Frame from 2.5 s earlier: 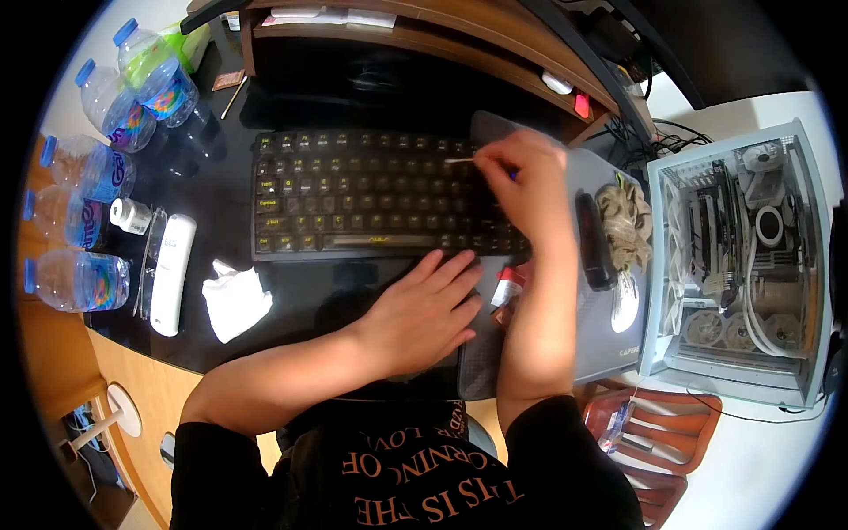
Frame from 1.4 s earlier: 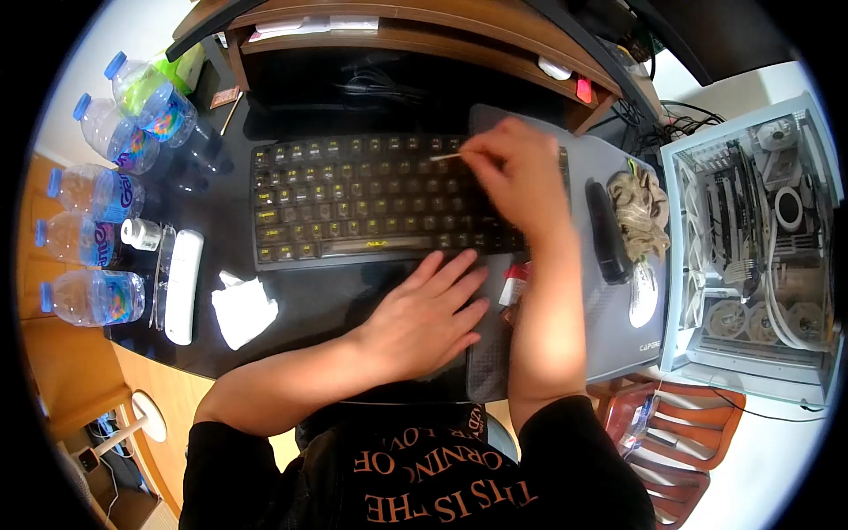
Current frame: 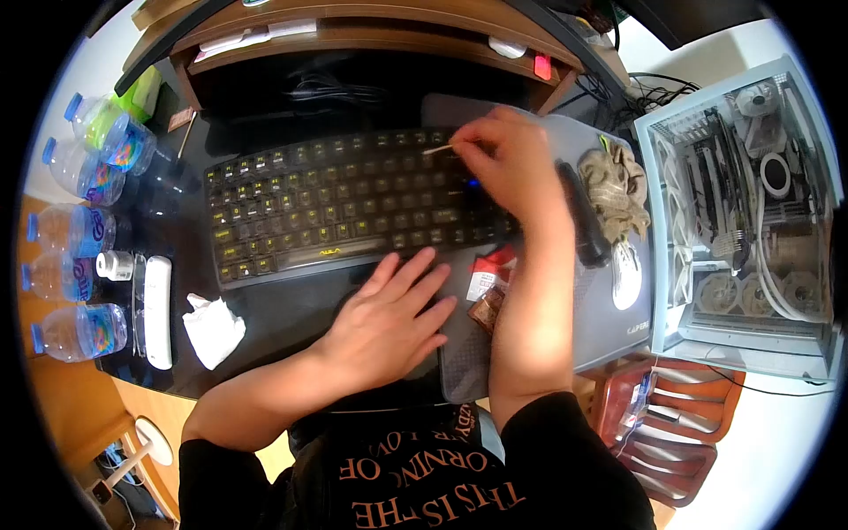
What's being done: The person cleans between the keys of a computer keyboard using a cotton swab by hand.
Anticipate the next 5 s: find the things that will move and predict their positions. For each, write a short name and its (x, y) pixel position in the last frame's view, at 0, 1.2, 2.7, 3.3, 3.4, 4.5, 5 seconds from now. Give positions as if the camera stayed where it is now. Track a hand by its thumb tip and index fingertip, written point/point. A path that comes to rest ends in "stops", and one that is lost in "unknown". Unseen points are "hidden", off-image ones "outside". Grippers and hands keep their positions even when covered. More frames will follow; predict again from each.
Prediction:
cotton swab with wooden stick: (445, 147) (459, 144) (458, 144) (442, 146) (464, 146) (419, 148) (425, 147)
right hand: (466, 143)/(466, 140) (471, 142)/(472, 140) (461, 146)/(465, 139) (460, 141)/(459, 137) (475, 141)/(472, 138) (446, 142)/(445, 137) (439, 143)/(437, 142)

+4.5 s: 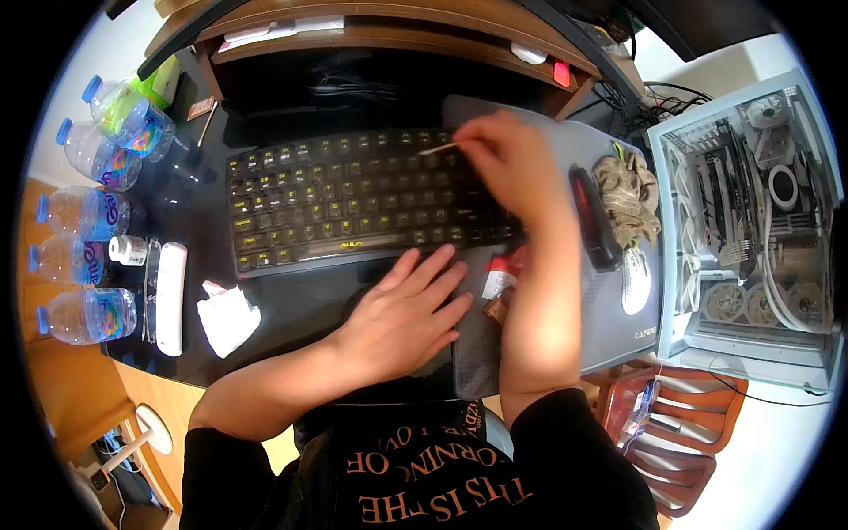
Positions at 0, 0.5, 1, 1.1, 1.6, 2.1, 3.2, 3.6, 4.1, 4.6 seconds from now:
cotton swab with wooden stick: (443, 147) (448, 147) (449, 148) (410, 150) (455, 149) (503, 152) (498, 145) (451, 145) (483, 145) (440, 146)
left hand: (451, 335)/(466, 298) (453, 337)/(466, 299) (454, 336)/(465, 299) (454, 336)/(465, 299) (452, 336)/(469, 298) (450, 337)/(469, 298) (451, 336)/(468, 298) (451, 334)/(467, 299) (486, 520)/(465, 509) outside
right hand: (469, 142)/(468, 138) (463, 143)/(460, 142) (464, 144)/(462, 142) (436, 146)/(433, 143) (484, 146)/(483, 140) (514, 146)/(511, 142) (516, 140)/(512, 134) (479, 137)/(481, 138) (500, 142)/(498, 138) (461, 141)/(461, 139)

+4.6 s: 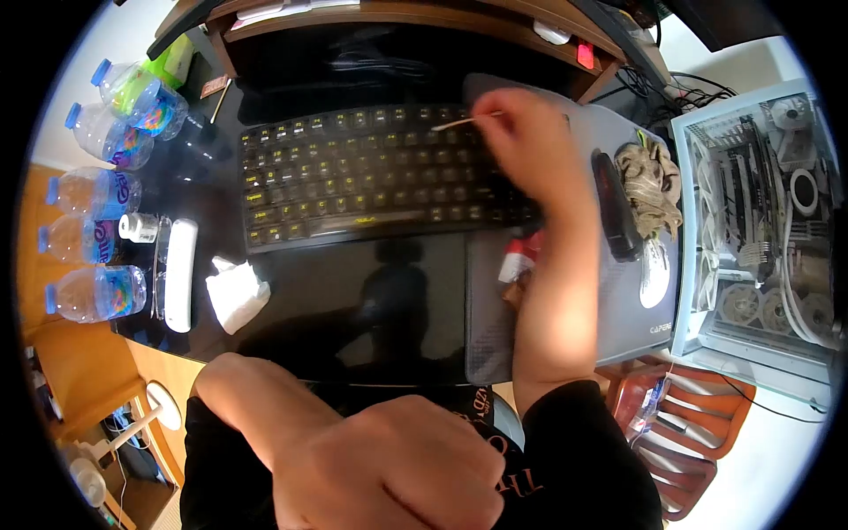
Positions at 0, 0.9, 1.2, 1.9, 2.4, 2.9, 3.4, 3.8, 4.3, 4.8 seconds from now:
cotton swab with wooden stick: (460, 122) (476, 123) (467, 122) (455, 125) (415, 113) (406, 122) (474, 116) (481, 119) (505, 118) (474, 117)
left hand: outside outside (352, 515)/(374, 488) (485, 321)/(495, 291) (469, 315)/(481, 278) (468, 314)/(480, 276) (475, 321)/(497, 288) outside unknown
right hand: (481, 117)/(481, 115) (501, 120)/(498, 112) (490, 120)/(488, 113) (472, 126)/(470, 119) (434, 112)/(422, 104) (411, 113)/(419, 106) (489, 102)/(495, 103) (497, 103)/(505, 105) (519, 100)/(525, 106) (499, 100)/(508, 107)

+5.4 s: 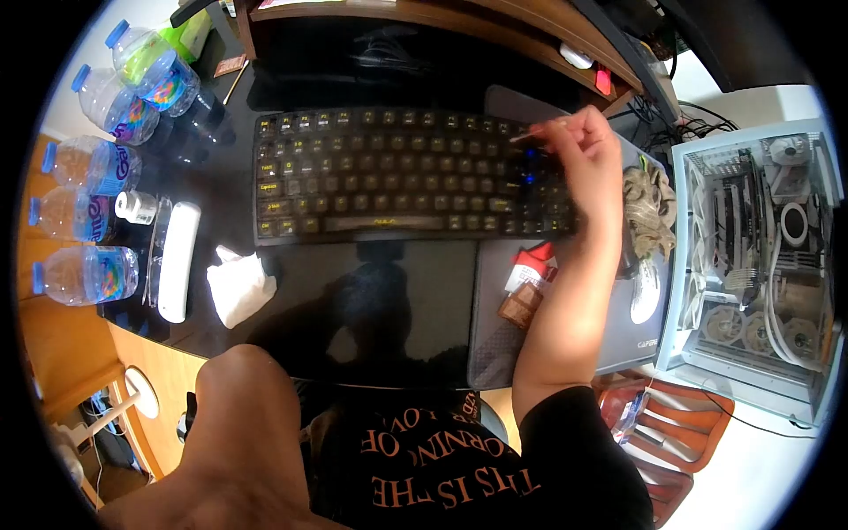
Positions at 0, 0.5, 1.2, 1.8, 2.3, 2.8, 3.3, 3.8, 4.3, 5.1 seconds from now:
cotton swab with wooden stick: (529, 135) (488, 127) (473, 128) (508, 131) (437, 127) (443, 127) (459, 131) (407, 135) (392, 131) (314, 132)
right hand: (542, 121)/(549, 127) (511, 120)/(519, 124) (502, 119)/(512, 125) (518, 118)/(525, 125) (460, 123)/(469, 131) (466, 125)/(472, 130) (469, 126)/(479, 132) (440, 145)/(444, 147) (418, 130)/(425, 134) (359, 131)/(348, 133)

